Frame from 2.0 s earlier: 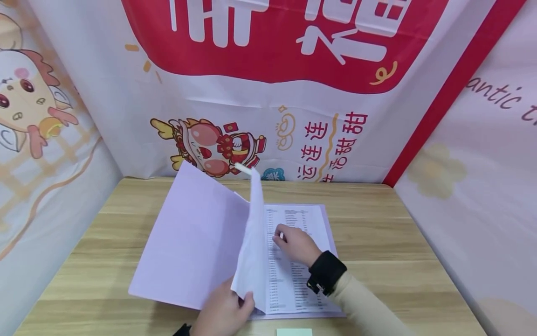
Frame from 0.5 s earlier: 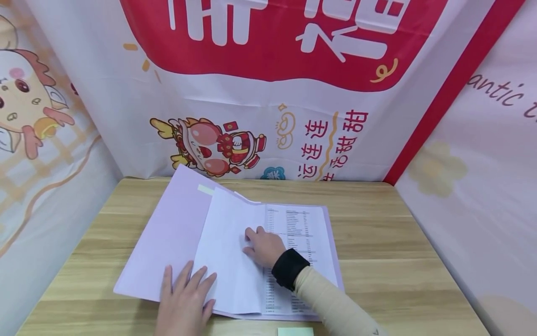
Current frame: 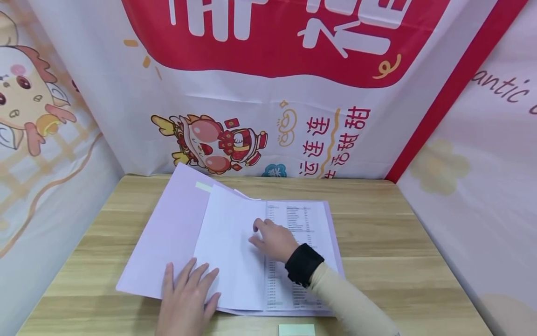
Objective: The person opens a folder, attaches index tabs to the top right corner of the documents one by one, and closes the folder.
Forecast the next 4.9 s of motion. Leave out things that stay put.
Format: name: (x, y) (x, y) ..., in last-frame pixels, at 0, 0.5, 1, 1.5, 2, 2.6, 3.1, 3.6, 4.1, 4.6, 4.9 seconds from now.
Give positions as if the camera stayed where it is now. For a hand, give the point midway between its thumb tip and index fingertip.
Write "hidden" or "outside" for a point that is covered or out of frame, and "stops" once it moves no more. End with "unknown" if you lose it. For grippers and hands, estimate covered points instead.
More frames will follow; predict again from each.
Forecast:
left hand: (215, 283) (232, 278) (274, 282) (276, 294) unknown
right hand: (248, 236) (274, 245) (299, 283) (298, 323) (299, 328) (298, 327) (298, 326) (297, 327) (297, 329) (297, 333) (299, 324)

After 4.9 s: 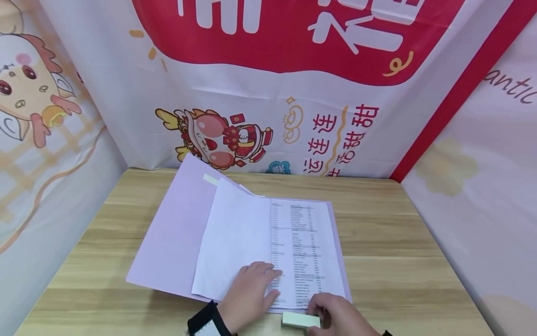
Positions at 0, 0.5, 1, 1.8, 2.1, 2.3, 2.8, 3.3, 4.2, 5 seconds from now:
pale green index tab pad: (300, 321) (305, 289) (302, 285) (301, 284) (301, 283) (301, 283) (300, 281) (300, 282) (297, 287) (289, 280)
left hand: (278, 282) (286, 281) (283, 281) (283, 280) (283, 280) (283, 279) (282, 279) (288, 273) (301, 291) (292, 285)
right hand: (303, 323) (308, 293) (304, 288) (304, 284) (306, 286) (307, 289) (309, 284) (305, 278) (299, 276) (304, 273)

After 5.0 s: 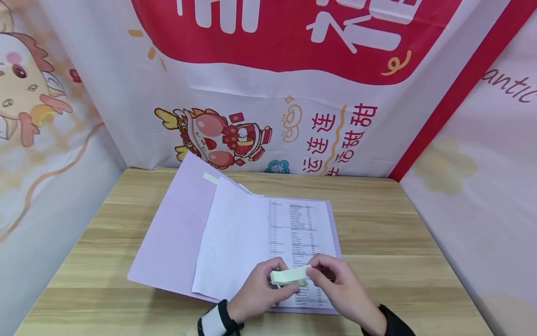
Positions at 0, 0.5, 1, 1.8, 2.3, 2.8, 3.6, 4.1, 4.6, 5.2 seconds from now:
pale green index tab pad: (287, 278) (286, 277) (287, 278) (291, 292) (299, 324) (300, 333) (300, 332) (294, 333) stops
pale green index tab: (294, 273) (294, 271) (296, 271) (313, 260) (318, 260) (318, 259) (318, 257) (332, 234) (340, 209) (336, 200)
left hand: (290, 283) (288, 281) (287, 283) (296, 294) (302, 328) (299, 335) outside (303, 263) (306, 205) (308, 203)
right hand: (302, 271) (301, 270) (305, 269) (325, 259) (329, 260) (328, 259) (329, 256) (342, 234) (348, 212) (342, 202)

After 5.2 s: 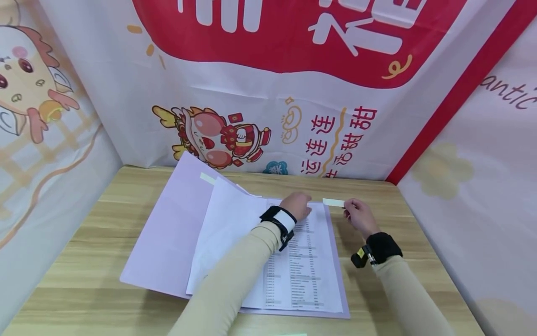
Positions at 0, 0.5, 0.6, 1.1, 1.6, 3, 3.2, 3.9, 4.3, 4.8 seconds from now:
pale green index tab: (334, 203) (330, 203) (329, 205) (325, 207) (326, 209) (325, 212) (324, 212) (317, 212) stops
left hand: (306, 205) (306, 224) (306, 224) (311, 218) (312, 221) stops
right hand: (340, 205) (336, 205) (336, 206) (333, 208) (332, 209) (332, 213) (330, 212) (318, 212) (325, 213) (319, 212)

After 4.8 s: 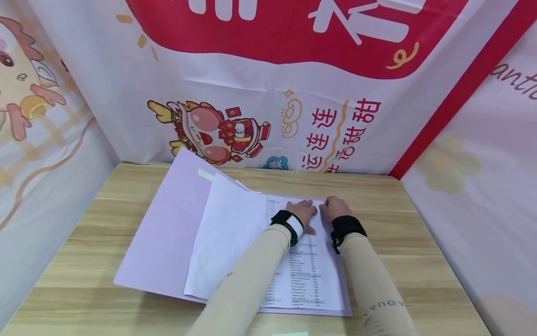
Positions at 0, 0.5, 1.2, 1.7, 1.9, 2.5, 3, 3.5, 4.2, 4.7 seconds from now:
left hand: (311, 222) (311, 220) (311, 218) (311, 220) (311, 220) (313, 221) (311, 222) (310, 249) (301, 279) (301, 282)
right hand: (320, 208) (318, 208) (324, 210) (324, 209) (324, 209) (326, 207) (331, 206) (333, 225) (336, 276) (334, 279)

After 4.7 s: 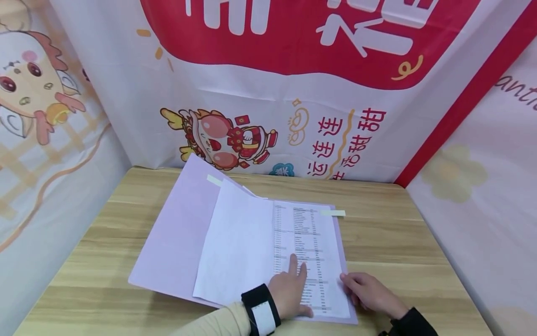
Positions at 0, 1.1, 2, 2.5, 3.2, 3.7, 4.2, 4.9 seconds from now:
white printed sheet: (307, 256) (307, 256) (307, 253) (306, 248) (293, 241) (272, 238) (250, 245) (241, 247)
pale green index tab: (333, 213) (333, 213) (333, 206) (334, 205) (315, 173) (267, 163) (216, 183) (211, 190)
left hand: (307, 287) (306, 284) (308, 291) (303, 286) (287, 272) (265, 271) (232, 266) (229, 275)
right hand: (339, 284) (332, 274) (331, 250) (334, 243) (311, 239) (276, 229) (251, 239) (245, 248)

